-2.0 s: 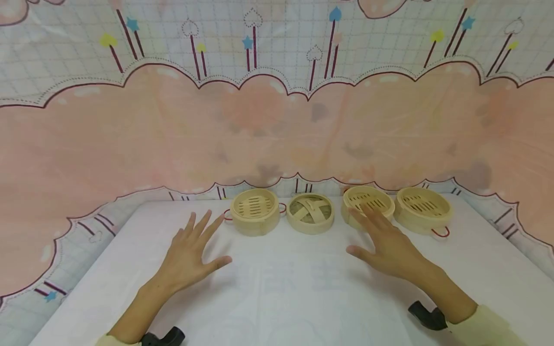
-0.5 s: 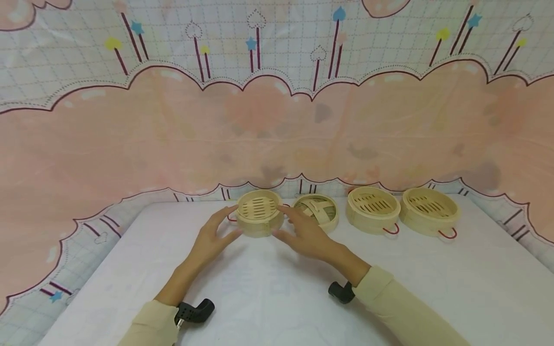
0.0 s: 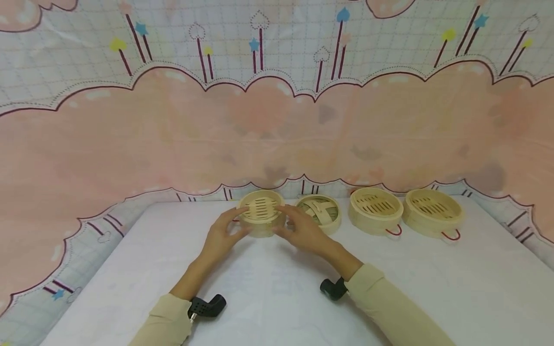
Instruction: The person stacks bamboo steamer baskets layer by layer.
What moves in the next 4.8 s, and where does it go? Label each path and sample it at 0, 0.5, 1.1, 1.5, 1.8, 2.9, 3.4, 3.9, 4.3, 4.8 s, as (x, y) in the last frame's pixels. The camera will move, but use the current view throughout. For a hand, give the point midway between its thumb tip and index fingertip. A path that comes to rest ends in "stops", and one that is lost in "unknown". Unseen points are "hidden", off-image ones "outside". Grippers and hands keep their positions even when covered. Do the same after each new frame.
bamboo steamer basket with red handles: (261, 212) (261, 213) (258, 216) (259, 222) (262, 226) (281, 252) (285, 260) stops
left hand: (243, 219) (243, 219) (239, 222) (236, 227) (236, 232) (253, 260) (258, 267) (261, 269) (259, 265) (259, 261)
right hand: (268, 218) (268, 221) (268, 223) (271, 224) (274, 227) (298, 256) (301, 260) (304, 264) (305, 263) (329, 232)

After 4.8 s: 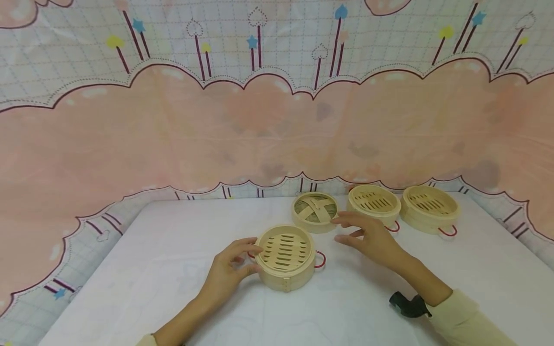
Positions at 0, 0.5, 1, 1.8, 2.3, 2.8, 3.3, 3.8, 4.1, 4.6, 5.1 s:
bamboo steamer basket with red handles: (374, 207) (374, 207) (374, 207) (373, 208) (373, 208) (374, 205) (366, 203) (353, 203) (345, 204) (327, 206) (306, 219)
right hand: (328, 231) (359, 212) (376, 213) (377, 216) (377, 215) (380, 211) (374, 210) (364, 212) (356, 213) (343, 216) (324, 228)

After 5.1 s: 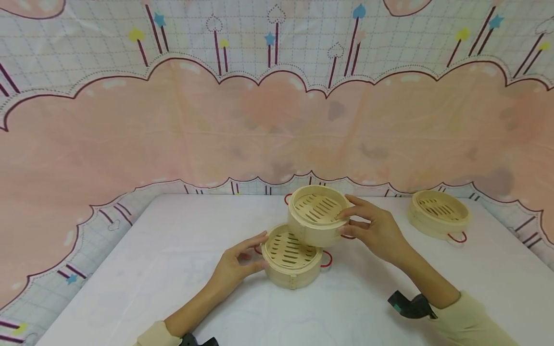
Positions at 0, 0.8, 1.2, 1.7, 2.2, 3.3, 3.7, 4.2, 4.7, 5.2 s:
bamboo steamer basket with red handles: (319, 215) (306, 227) (300, 231) (294, 235) (293, 238) stops
right hand: (334, 226) (323, 235) (318, 239) (314, 242) (312, 246) (314, 249) (313, 243) (314, 240) stops

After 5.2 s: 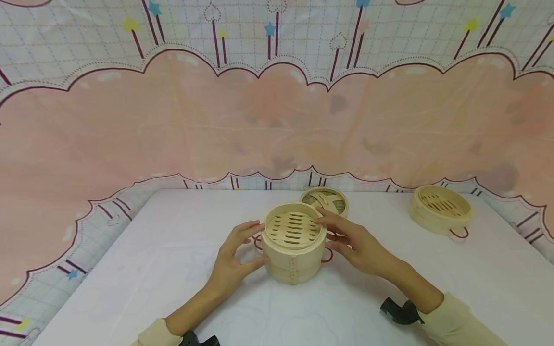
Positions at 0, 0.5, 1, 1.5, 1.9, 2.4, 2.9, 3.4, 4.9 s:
right hand: (315, 235) (314, 233) (317, 224) (348, 209) (378, 201) (404, 200) (438, 205) (449, 213) (444, 221)

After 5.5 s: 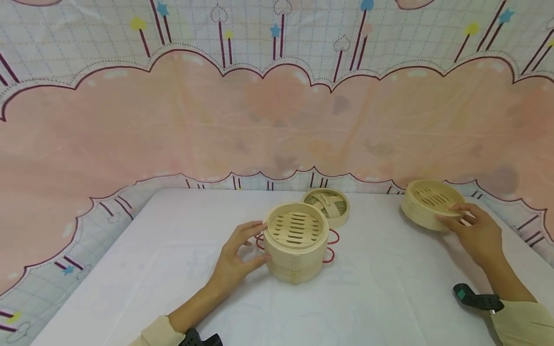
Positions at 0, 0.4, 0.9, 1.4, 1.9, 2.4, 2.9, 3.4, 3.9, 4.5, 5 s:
bamboo steamer basket with red handles: (433, 205) (426, 197) (416, 188) (402, 186) (387, 188) (373, 187) (360, 185) (337, 187) (320, 197) (310, 207) (305, 211)
right hand: (440, 214) (434, 207) (425, 200) (414, 197) (402, 199) (387, 198) (374, 193) (353, 194) (336, 205) (325, 212) (321, 216)

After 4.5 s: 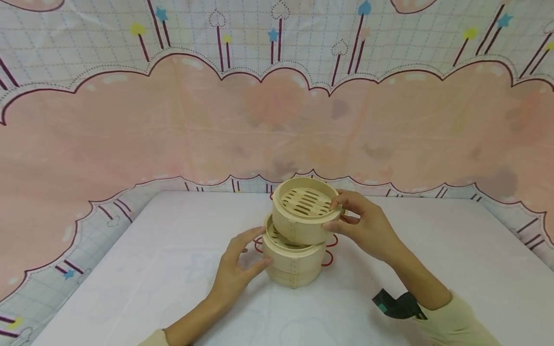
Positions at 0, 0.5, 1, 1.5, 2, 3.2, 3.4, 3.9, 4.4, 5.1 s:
bamboo steamer basket with red handles: (306, 211) (301, 215) (301, 214) (298, 216) stops
left hand: (263, 245) (259, 242) (260, 240) (259, 240) (259, 238) (260, 233) stops
right hand: (322, 217) (318, 220) (317, 220) (314, 223) (313, 226) (318, 218) (318, 218) (320, 215) stops

